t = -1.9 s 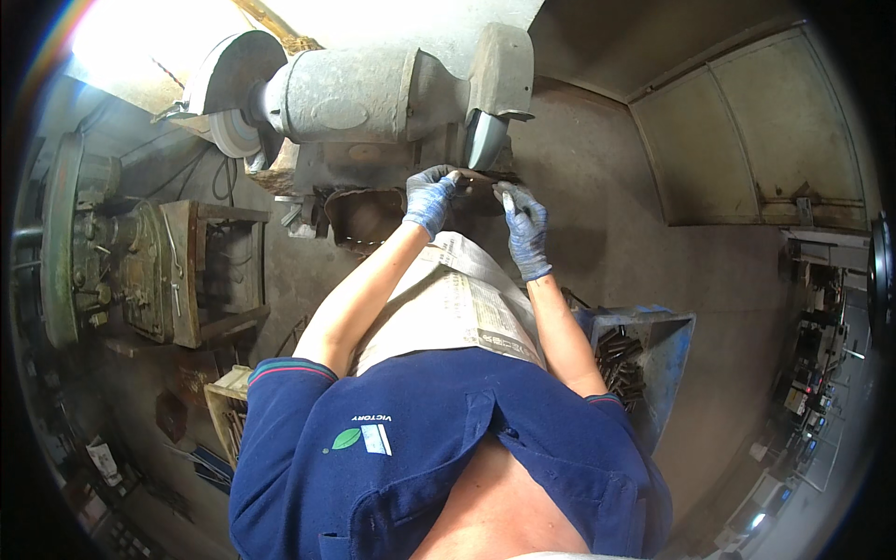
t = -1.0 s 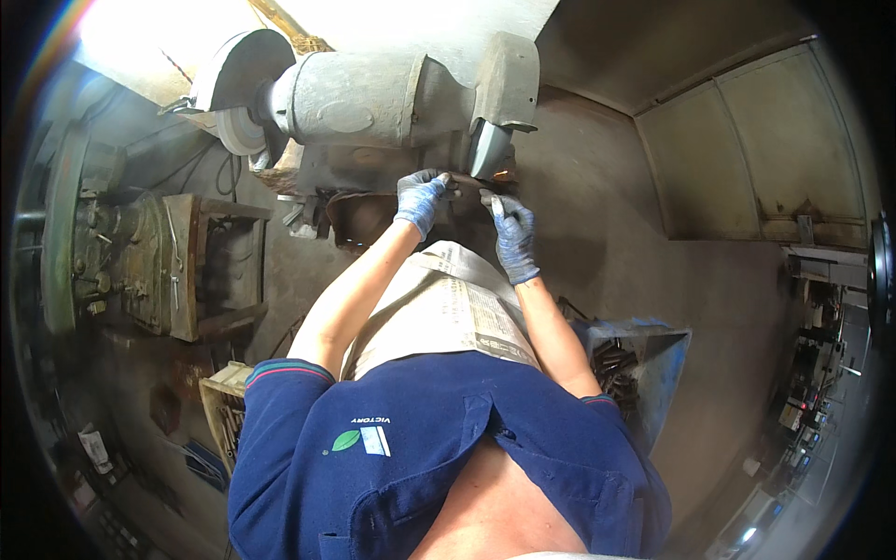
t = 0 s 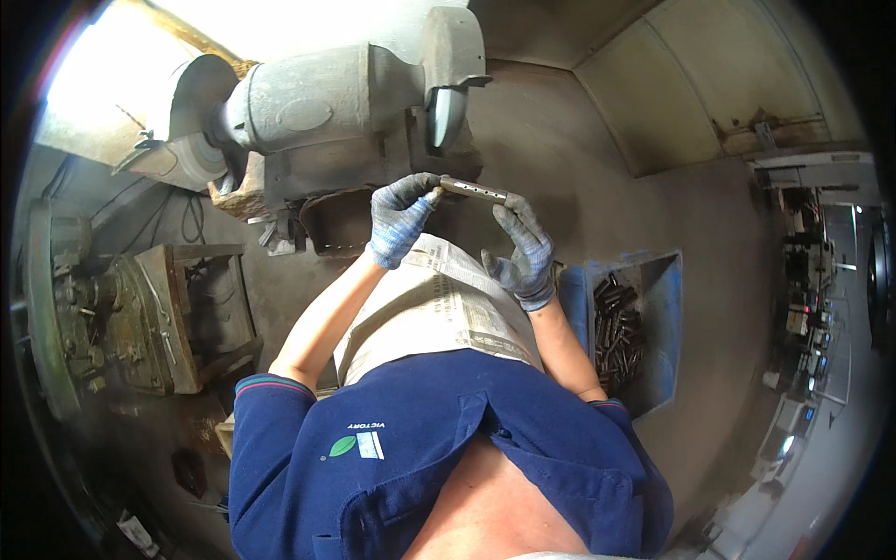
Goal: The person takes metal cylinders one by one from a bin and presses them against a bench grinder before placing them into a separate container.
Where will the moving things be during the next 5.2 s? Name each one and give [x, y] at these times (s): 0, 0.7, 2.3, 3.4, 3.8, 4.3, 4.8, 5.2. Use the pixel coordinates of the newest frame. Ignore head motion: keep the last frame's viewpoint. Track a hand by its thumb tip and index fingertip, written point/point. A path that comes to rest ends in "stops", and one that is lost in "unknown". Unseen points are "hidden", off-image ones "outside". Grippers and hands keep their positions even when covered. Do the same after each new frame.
rusty metal cylinder with holes: hidden hidden hidden [348, 285] [417, 226] [443, 191] [447, 163] [452, 157]
left hand: [438, 192]/[440, 181] [342, 257]/[346, 256] [278, 426]/[279, 424] [318, 304]/[321, 282] [384, 237]/[391, 222] [413, 195]/[414, 184] [425, 168]/[427, 163] [434, 158]/[437, 157]
right hand: [481, 248]/[497, 209] [627, 315]/[631, 309] [492, 240]/[490, 231] [405, 321]/[388, 287] [443, 266]/[445, 232] [466, 221]/[465, 203] [471, 185]/[469, 172] [481, 171]/[478, 163]

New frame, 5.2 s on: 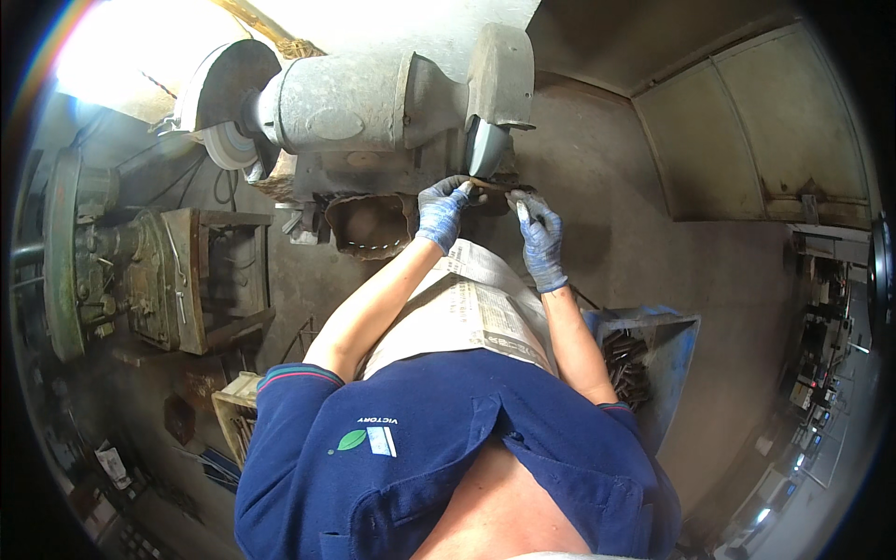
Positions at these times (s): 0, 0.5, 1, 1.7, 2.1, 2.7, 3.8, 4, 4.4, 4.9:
rusty metal cylinder with holes: [487, 185] [457, 178] [473, 181] [463, 205] [465, 215] [474, 196] [487, 183] [469, 179] [452, 175] [506, 242]
left hand: [469, 182]/[473, 181] [439, 179]/[442, 176] [449, 176]/[453, 177] [431, 209]/[436, 200] [430, 197]/[435, 207] [443, 197]/[447, 194] [463, 173]/[464, 177] [451, 173]/[453, 176] [431, 173]/[434, 175] [475, 233]/[482, 225]
right hand: [514, 205]/[513, 196] [489, 199]/[482, 190] [499, 198]/[491, 191] [481, 254]/[489, 219] [482, 281]/[494, 235] [494, 233]/[498, 208] [505, 199]/[504, 193] [494, 199]/[489, 191] [473, 206]/[472, 192] [490, 311]/[521, 268]

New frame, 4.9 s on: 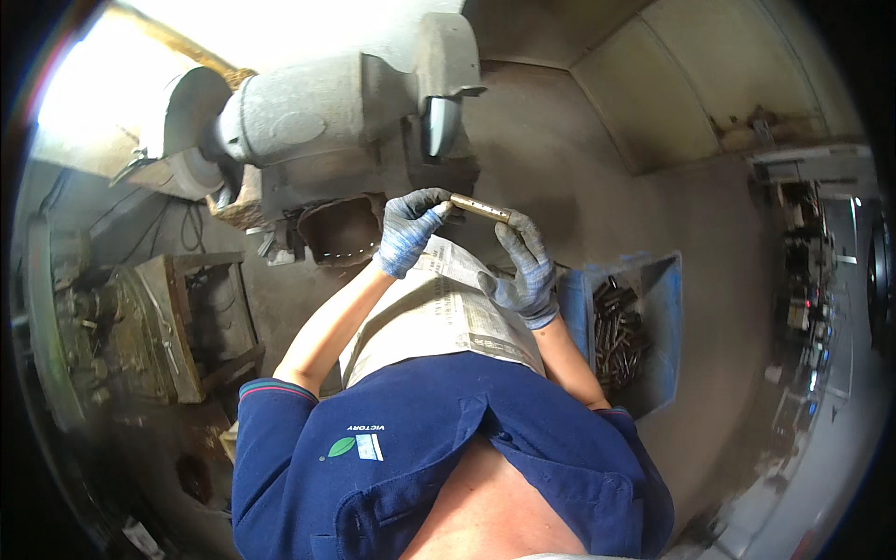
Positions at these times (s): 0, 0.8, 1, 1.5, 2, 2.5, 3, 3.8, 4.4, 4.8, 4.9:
rusty metal cylinder with holes: hidden hidden hidden hidden hidden [246, 450] [326, 270] [444, 233] [433, 199] [445, 179] [446, 173]
left hand: [448, 207]/[452, 199] [386, 262]/[390, 261] [323, 300]/[326, 298] [264, 443]/[258, 443] [259, 432]/[254, 431] [247, 445]/[247, 445] [321, 267]/[330, 264] [410, 238]/[409, 225] [405, 206]/[408, 201] [416, 184]/[419, 181] [421, 176]/[424, 173]
right hand: [479, 274]/[499, 226] [591, 301]/[598, 292] [520, 264]/[517, 254] [493, 237]/[490, 234] [501, 247]/[501, 240] [489, 258]/[485, 251] [394, 338]/[367, 305] [467, 267]/[467, 245] [452, 230]/[457, 207] [469, 200]/[467, 189] [471, 194]/[470, 182]

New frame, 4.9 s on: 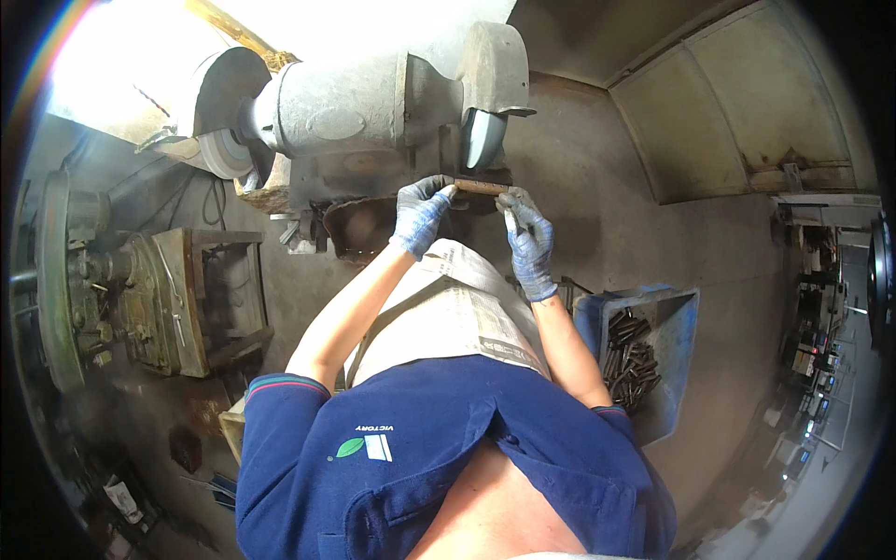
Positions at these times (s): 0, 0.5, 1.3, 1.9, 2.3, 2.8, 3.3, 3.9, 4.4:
rusty metal cylinder with holes: [480, 186] [483, 178] [484, 179] [451, 172] [466, 193] [479, 203] [479, 179] [459, 173] [484, 177]
left hand: [455, 186]/[458, 184] [465, 176]/[468, 174] [461, 174]/[464, 173] [424, 171]/[427, 170] [433, 199]/[437, 191] [448, 188]/[449, 196] [453, 181]/[456, 177] [441, 174]/[445, 174] [459, 174]/[463, 174]
right hand: [503, 211]/[503, 199] [514, 192]/[509, 185] [506, 191]/[500, 188] [474, 191]/[469, 184] [487, 237]/[492, 205] [495, 263]/[503, 220] [498, 212]/[501, 192] [484, 196]/[483, 184] [504, 192]/[499, 185]

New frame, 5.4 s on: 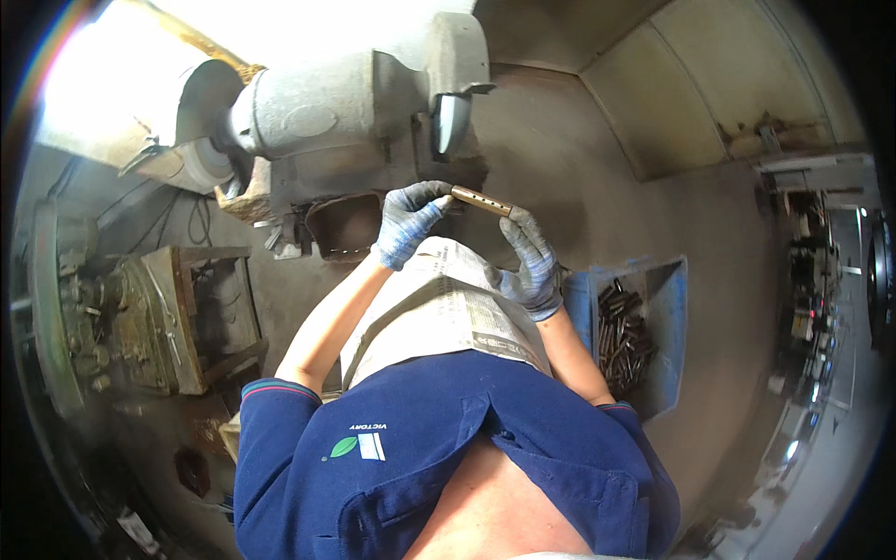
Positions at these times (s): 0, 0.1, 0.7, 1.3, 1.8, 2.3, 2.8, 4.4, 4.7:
rusty metal cylinder with holes: [480, 202] [503, 213] hidden hidden hidden hidden hidden hidden hidden
rusty metal cylinder with holes: hidden hidden hidden hidden hidden [239, 423] [385, 283] [451, 213] [451, 194]
left hand: [450, 202]/[454, 191] [463, 210]/[468, 201] [327, 286]/[330, 282] [269, 429]/[261, 430] [255, 424]/[257, 420] [242, 423]/[231, 420] [368, 284]/[358, 245] [424, 221]/[427, 213] [425, 197]/[428, 192]
right hand: [486, 262]/[505, 221] [507, 277]/[528, 235] [578, 290]/[580, 282] [494, 246]/[490, 236] [506, 251]/[502, 240] [472, 263]/[465, 253] [406, 329]/[395, 291] [489, 224]/[474, 222] [483, 210]/[471, 206]

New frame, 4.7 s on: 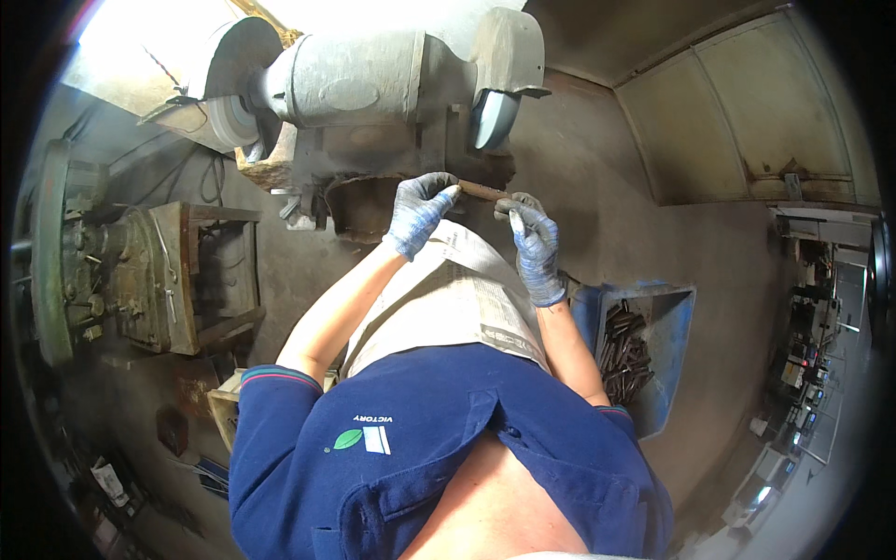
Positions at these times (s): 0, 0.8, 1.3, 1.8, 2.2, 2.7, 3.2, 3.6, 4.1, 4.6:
rusty metal cylinder with holes: [483, 192] [488, 160] [478, 158] [463, 154] [463, 164] [479, 183] [484, 167] [491, 158] [470, 156] [459, 154]
left hand: [456, 191]/[460, 186] [468, 158]/[471, 157] [459, 156]/[462, 155] [443, 152]/[447, 153] [434, 166]/[437, 163] [445, 169]/[449, 179] [454, 169]/[456, 165] [469, 156]/[473, 157] [452, 152]/[456, 154] [440, 153]/[443, 153]
right hand: [513, 213]/[502, 207] [514, 175]/[511, 171] [505, 176]/[500, 169] [489, 172]/[482, 166] [485, 196]/[487, 173] [495, 244]/[505, 200] [503, 203]/[505, 182] [516, 177]/[510, 168] [493, 177]/[491, 168] [486, 173]/[480, 163]

